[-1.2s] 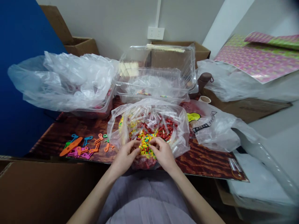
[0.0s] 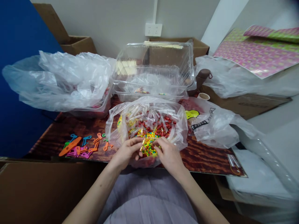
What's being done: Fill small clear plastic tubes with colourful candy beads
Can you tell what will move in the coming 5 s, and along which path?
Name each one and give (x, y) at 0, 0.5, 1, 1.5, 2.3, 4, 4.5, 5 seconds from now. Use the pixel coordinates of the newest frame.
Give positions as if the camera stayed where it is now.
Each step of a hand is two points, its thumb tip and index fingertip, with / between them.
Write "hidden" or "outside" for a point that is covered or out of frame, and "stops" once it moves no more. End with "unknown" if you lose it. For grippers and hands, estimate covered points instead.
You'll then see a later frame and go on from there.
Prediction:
clear plastic candy tube: (142, 146) (141, 145) (132, 143) (133, 145) (141, 143) (147, 146) (138, 145) (133, 143)
left hand: (145, 144)/(146, 141) (143, 144)/(144, 136) (134, 142)/(135, 138) (135, 144)/(135, 141) (145, 148)/(144, 146) (155, 152)/(152, 148) (144, 149)/(142, 145) (136, 146)/(138, 141)
right hand: (157, 146)/(153, 147) (156, 145)/(154, 146) (142, 144)/(139, 145) (144, 143)/(144, 141) (187, 164)/(183, 165) unknown

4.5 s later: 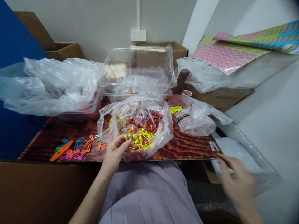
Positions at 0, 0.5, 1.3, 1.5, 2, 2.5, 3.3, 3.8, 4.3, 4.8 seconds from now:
clear plastic candy tube: (127, 138) (123, 137) (131, 136) (132, 137) (134, 136) (134, 138) (131, 134) (130, 137) (133, 138) (134, 137)
left hand: (132, 141)/(132, 138) (126, 139)/(127, 135) (134, 137)/(136, 139) (134, 137)/(136, 139) (136, 138)/(136, 144) (136, 137)/(136, 147) (133, 132)/(132, 136) (132, 136)/(133, 137) (135, 137)/(136, 140) (135, 137)/(137, 140)
right hand: (219, 160)/(215, 155) (156, 131)/(154, 131) (145, 121)/(145, 121) (142, 123)/(140, 123) (135, 132)/(136, 133) (135, 136)/(135, 138) (148, 129)/(148, 132) (149, 130)/(147, 130) (137, 130)/(137, 129) (137, 133)/(139, 134)

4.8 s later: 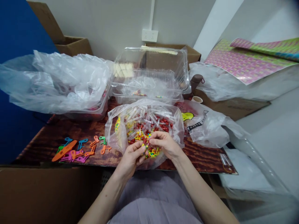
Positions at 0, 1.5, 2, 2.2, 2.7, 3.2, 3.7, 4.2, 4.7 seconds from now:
clear plastic candy tube: hidden (155, 144) (155, 150) (155, 150) (153, 146) (153, 146) (154, 145) (145, 151) hidden
right hand: (149, 142)/(150, 142) (158, 142)/(153, 142) (158, 153)/(153, 151) (161, 153)/(156, 150) (156, 147)/(153, 145) (159, 139)/(157, 138) (156, 147)/(155, 149) (146, 156)/(144, 154) (155, 148)/(153, 148)

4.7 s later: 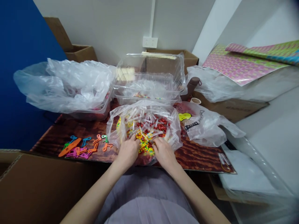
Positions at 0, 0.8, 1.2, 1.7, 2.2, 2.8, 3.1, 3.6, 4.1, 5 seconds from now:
clear plastic candy tube: hidden hidden hidden hidden hidden (148, 139) (149, 138) (151, 137) (150, 137) (157, 138)
left hand: (138, 144)/(138, 145) (142, 144)/(143, 147) (145, 142)/(147, 142) (142, 141)/(141, 142) (138, 135)/(136, 136) (137, 143)/(137, 144) (137, 148)/(139, 149) (147, 145)/(147, 145) (144, 143)/(143, 141) (152, 142)/(152, 143)
right hand: (154, 145)/(152, 144) (156, 147)/(154, 149) (158, 145)/(155, 145) (157, 148)/(155, 150) (143, 147)/(141, 148) (148, 144)/(145, 141) (150, 142)/(149, 140) (154, 141)/(153, 139) (152, 141)/(152, 139) (161, 140)/(159, 138)

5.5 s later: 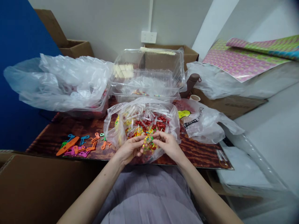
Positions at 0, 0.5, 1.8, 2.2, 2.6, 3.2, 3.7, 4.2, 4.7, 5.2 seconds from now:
clear plastic candy tube: (149, 139) (147, 139) (148, 140) (145, 144) (144, 144) (141, 138) (137, 137) (135, 140) (138, 141) (142, 142)
left hand: (146, 142)/(147, 138) (146, 141)/(146, 134) (147, 143)/(148, 143) (150, 147)/(148, 154) (148, 147)/(145, 154) (145, 139)/(145, 143) (142, 140)/(140, 143) (140, 142)/(139, 145) (143, 143)/(143, 145) (144, 143)/(143, 149)
right hand: (153, 141)/(151, 139) (150, 139)/(149, 137) (154, 133)/(154, 133) (146, 140)/(148, 138) (145, 141)/(147, 139) (142, 135)/(145, 135) (149, 151)/(148, 152) (152, 148)/(147, 147) (149, 135)/(147, 131) (146, 136)/(146, 135)

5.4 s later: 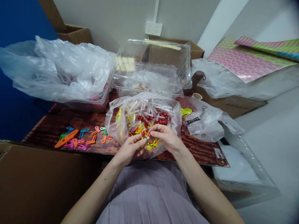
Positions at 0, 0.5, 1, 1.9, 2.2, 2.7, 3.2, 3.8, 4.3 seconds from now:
clear plastic candy tube: (146, 139) (144, 134) (150, 78) hidden hidden hidden hidden hidden hidden
clear plastic candy tube: hidden hidden (168, 125) hidden hidden (150, 128) (153, 136) (150, 130) (152, 135)
left hand: (148, 140)/(146, 145) (148, 137)/(144, 143) (151, 83)/(153, 81) (142, 134)/(142, 137) (141, 134)/(141, 133) (149, 130)/(148, 128) (133, 118)/(129, 119) (148, 131)/(144, 130) (149, 137)/(152, 135)
right hand: (150, 134)/(151, 133) (147, 134)/(149, 134) (176, 120)/(170, 119) (153, 134)/(149, 136) (153, 135)/(149, 135) (151, 131)/(149, 129) (155, 137)/(155, 136) (155, 132)/(151, 130) (154, 140)/(154, 135)

